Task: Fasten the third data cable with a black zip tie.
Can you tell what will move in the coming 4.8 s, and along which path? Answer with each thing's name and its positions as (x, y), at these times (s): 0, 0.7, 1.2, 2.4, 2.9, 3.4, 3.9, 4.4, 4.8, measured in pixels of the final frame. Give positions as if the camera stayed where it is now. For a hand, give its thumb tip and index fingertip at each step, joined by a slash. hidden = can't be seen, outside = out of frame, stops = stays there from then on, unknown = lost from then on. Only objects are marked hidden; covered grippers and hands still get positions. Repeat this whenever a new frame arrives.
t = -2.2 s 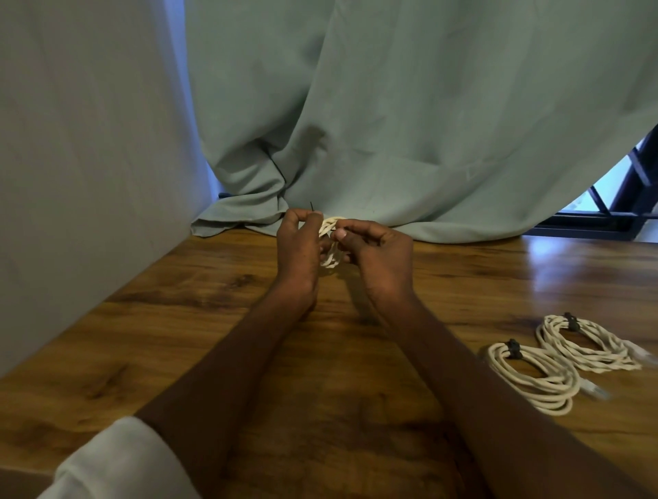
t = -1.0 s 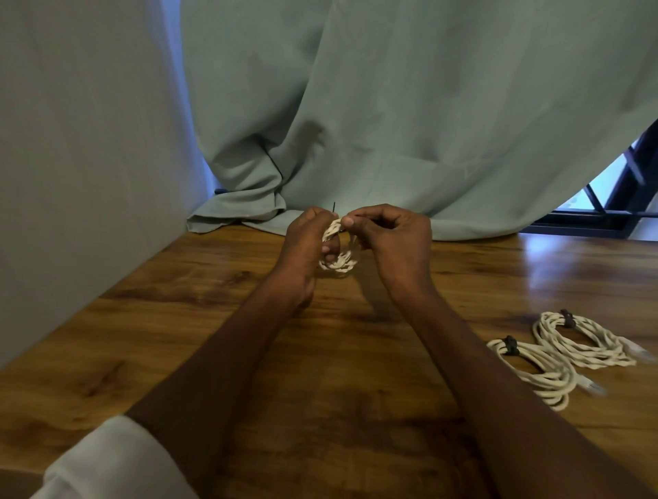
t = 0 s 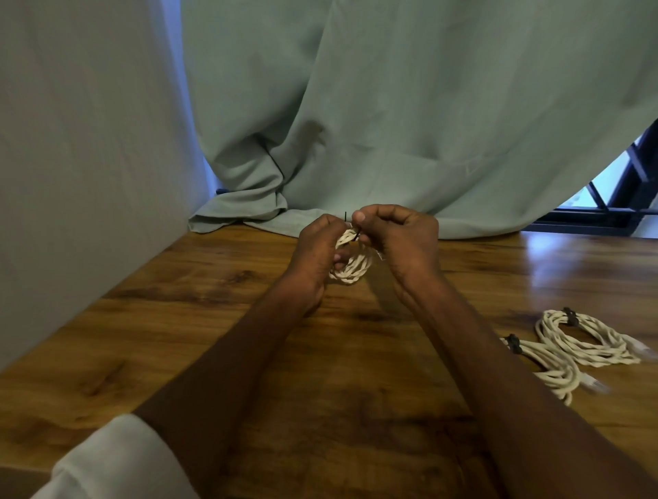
coiled white data cable: (351, 256) (347, 249) (350, 253) (344, 255) (341, 262) (341, 263) (335, 264) (342, 261) (326, 246)
black zip tie: (350, 224) (352, 220) (356, 222) (352, 236) (351, 245) (348, 247) (347, 246) (354, 234) (329, 224)
left hand: (348, 224)/(350, 230) (351, 216)/(348, 223) (357, 218)/(351, 232) (351, 230)/(347, 239) (354, 234)/(345, 245) (348, 234)/(345, 243) (344, 233)/(349, 239) (352, 223)/(358, 229) (315, 200)/(334, 216)
right hand: (357, 220)/(361, 216) (361, 220)/(365, 214) (363, 220)/(365, 213) (359, 227)/(354, 218) (355, 238)/(353, 232) (351, 241)/(352, 238) (360, 233)/(350, 239) (374, 226)/(360, 224) (338, 240)/(331, 235)

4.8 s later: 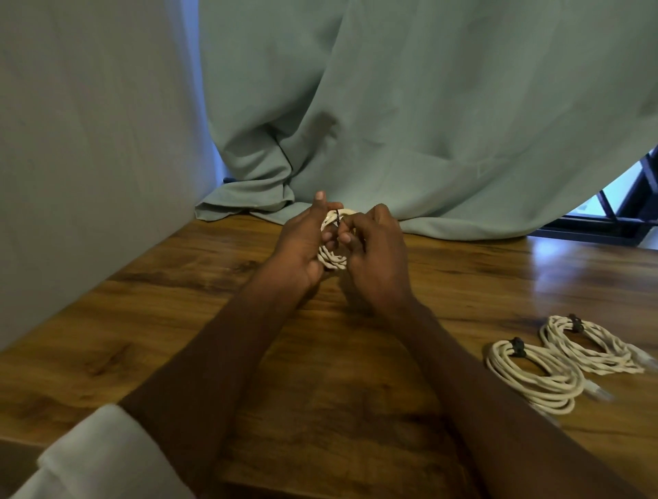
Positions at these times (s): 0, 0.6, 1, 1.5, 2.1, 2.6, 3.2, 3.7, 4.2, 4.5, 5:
coiled white data cable: (334, 240) (351, 245) (354, 244) (343, 234) (352, 244) (339, 238) (358, 246) (359, 239) (356, 232) stops
black zip tie: (338, 218) (363, 216) (364, 212) (345, 208) (350, 219) (342, 213) (371, 216) (375, 200) (365, 211) stops
left hand: (325, 193)/(344, 210) (350, 214)/(355, 216) (351, 209)/(359, 215) (339, 204)/(345, 205) (339, 214)/(350, 216) (333, 207)/(343, 206) (360, 213)/(364, 212) (359, 217)/(360, 216) (360, 219)/(359, 214) stops
right hand: (347, 234)/(339, 229) (382, 215)/(370, 208) (378, 211)/(369, 206) (359, 217)/(350, 217) (384, 214)/(378, 206) (353, 229)/(352, 213) (381, 209)/(373, 204) (377, 203)/(397, 189) (373, 213)/(368, 211) (374, 212)/(369, 215) (383, 208)/(374, 207)

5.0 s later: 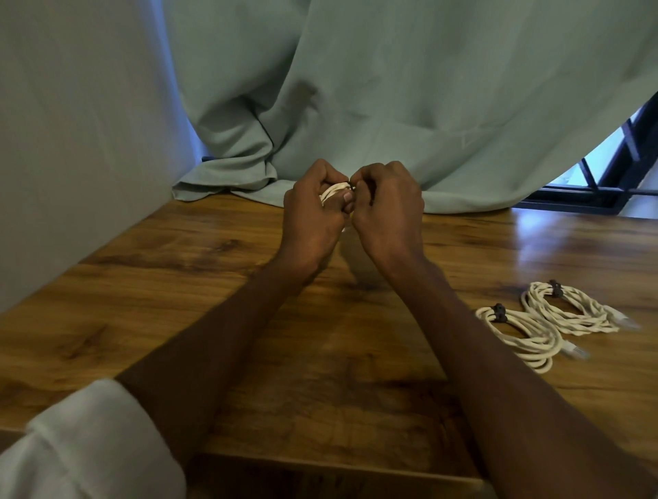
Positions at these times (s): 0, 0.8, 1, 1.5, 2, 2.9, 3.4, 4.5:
coiled white data cable: (338, 201) (341, 204) (344, 208) (340, 207) (327, 201) (342, 212) (341, 218) (338, 204)
black zip tie: (352, 186) (350, 183) (353, 185) (342, 180) (330, 174) (351, 185) (355, 181) (346, 190)
left hand: (347, 194)/(343, 190) (348, 192)/(344, 186) (350, 193)/(348, 186) (337, 189)/(336, 184) (325, 182)/(321, 175) (337, 188)/(343, 186) (340, 195)/(341, 189) (337, 198)/(339, 191)
right hand: (365, 180)/(356, 179) (360, 189)/(353, 184) (359, 189)/(358, 189) (363, 170)/(359, 167) (347, 188)/(336, 176) (364, 177)/(354, 173) (358, 177)/(378, 160) (356, 188)/(345, 187)

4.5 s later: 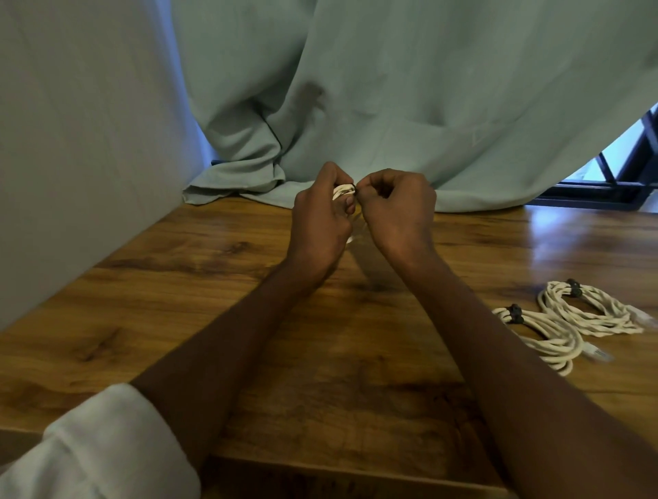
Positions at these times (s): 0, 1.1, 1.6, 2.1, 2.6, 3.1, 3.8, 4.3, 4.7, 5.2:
coiled white data cable: (347, 204) (349, 212) (354, 213) (349, 207) (346, 211) (348, 214) (346, 212) (333, 211) (343, 203) (340, 203)
black zip tie: (355, 189) (356, 182) (359, 186) (350, 180) (349, 186) (353, 184) (342, 187) (333, 186) (351, 176) (346, 184)
left hand: (346, 198)/(348, 191) (346, 191)/(347, 184) (349, 191)/(349, 185) (346, 185)/(344, 178) (340, 188)/(343, 185) (342, 186)/(347, 182) (330, 190)/(335, 183) (323, 190)/(327, 184) (343, 189)/(344, 181) (344, 188)/(342, 177)
right hand: (365, 187)/(354, 187) (363, 183)/(359, 167) (367, 187)/(368, 176) (364, 183)/(361, 172) (366, 193)/(359, 189) (371, 177)/(364, 176) (370, 177)/(365, 164) (340, 194)/(344, 186) (357, 180)/(358, 165) (348, 184)/(348, 179)

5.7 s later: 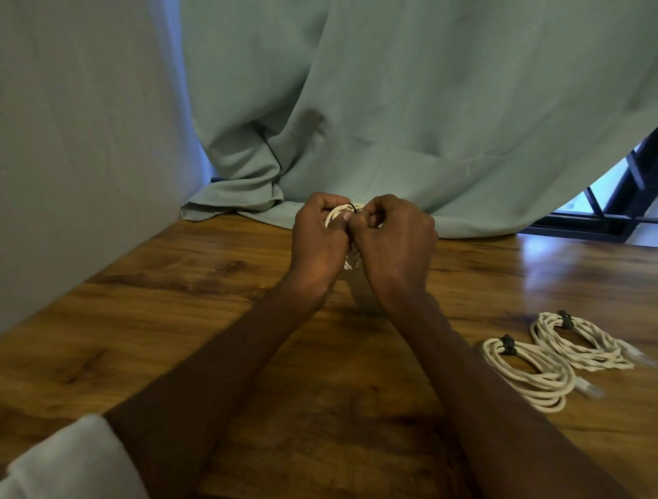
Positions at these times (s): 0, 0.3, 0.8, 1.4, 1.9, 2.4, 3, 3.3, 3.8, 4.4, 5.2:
black zip tie: (354, 209) (354, 208) (357, 206) (358, 202) (361, 202) (363, 203) (361, 193) (355, 192) (357, 194) (356, 196) (348, 202)
left hand: (346, 214)/(348, 203) (346, 215)/(347, 205) (346, 210)/(348, 201) (347, 210)/(350, 200) (352, 211)/(353, 198) (354, 211)/(355, 196) (351, 201)/(351, 188) (347, 199)/(346, 188) (347, 198)/(353, 194) (347, 202)/(356, 198) (341, 204)/(344, 203)
right hand: (356, 212)/(361, 218) (357, 211)/(364, 217) (361, 206)/(361, 209) (361, 206)/(364, 198) (366, 206)/(368, 205) (370, 207)/(369, 205) (370, 196)/(375, 177) (370, 194)/(368, 191) (373, 205)/(364, 192) (368, 204)/(365, 193) (355, 207)/(355, 199)

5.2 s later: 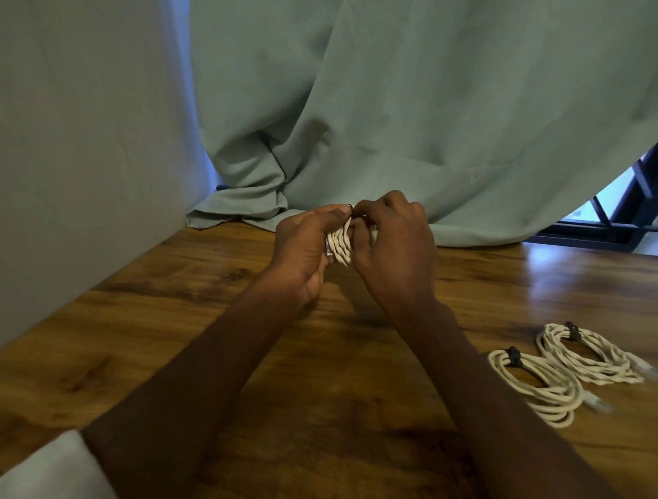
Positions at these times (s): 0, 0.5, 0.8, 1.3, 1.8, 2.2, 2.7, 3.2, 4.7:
coiled white data cable: (341, 242) (345, 239) (354, 241) (329, 231) (348, 233) (351, 239) (348, 238) (360, 247) (343, 253)
black zip tie: (353, 212) (356, 214) (365, 213) (331, 211) (353, 212) (358, 213) (358, 210) (372, 209) (344, 226)
left hand: (345, 215)/(349, 213) (343, 220)/(352, 217) (354, 218)/(358, 218) (330, 214)/(333, 214) (346, 216)/(346, 211) (347, 219)/(349, 216) (350, 218)/(351, 213) (358, 233)/(360, 218) (336, 231)/(342, 221)
right hand: (359, 218)/(359, 209) (364, 211)/(366, 213) (371, 223)/(375, 213) (355, 213)/(345, 207) (364, 210)/(362, 207) (373, 217)/(362, 218) (363, 219)/(359, 217) (379, 205)/(374, 200) (353, 233)/(354, 217)

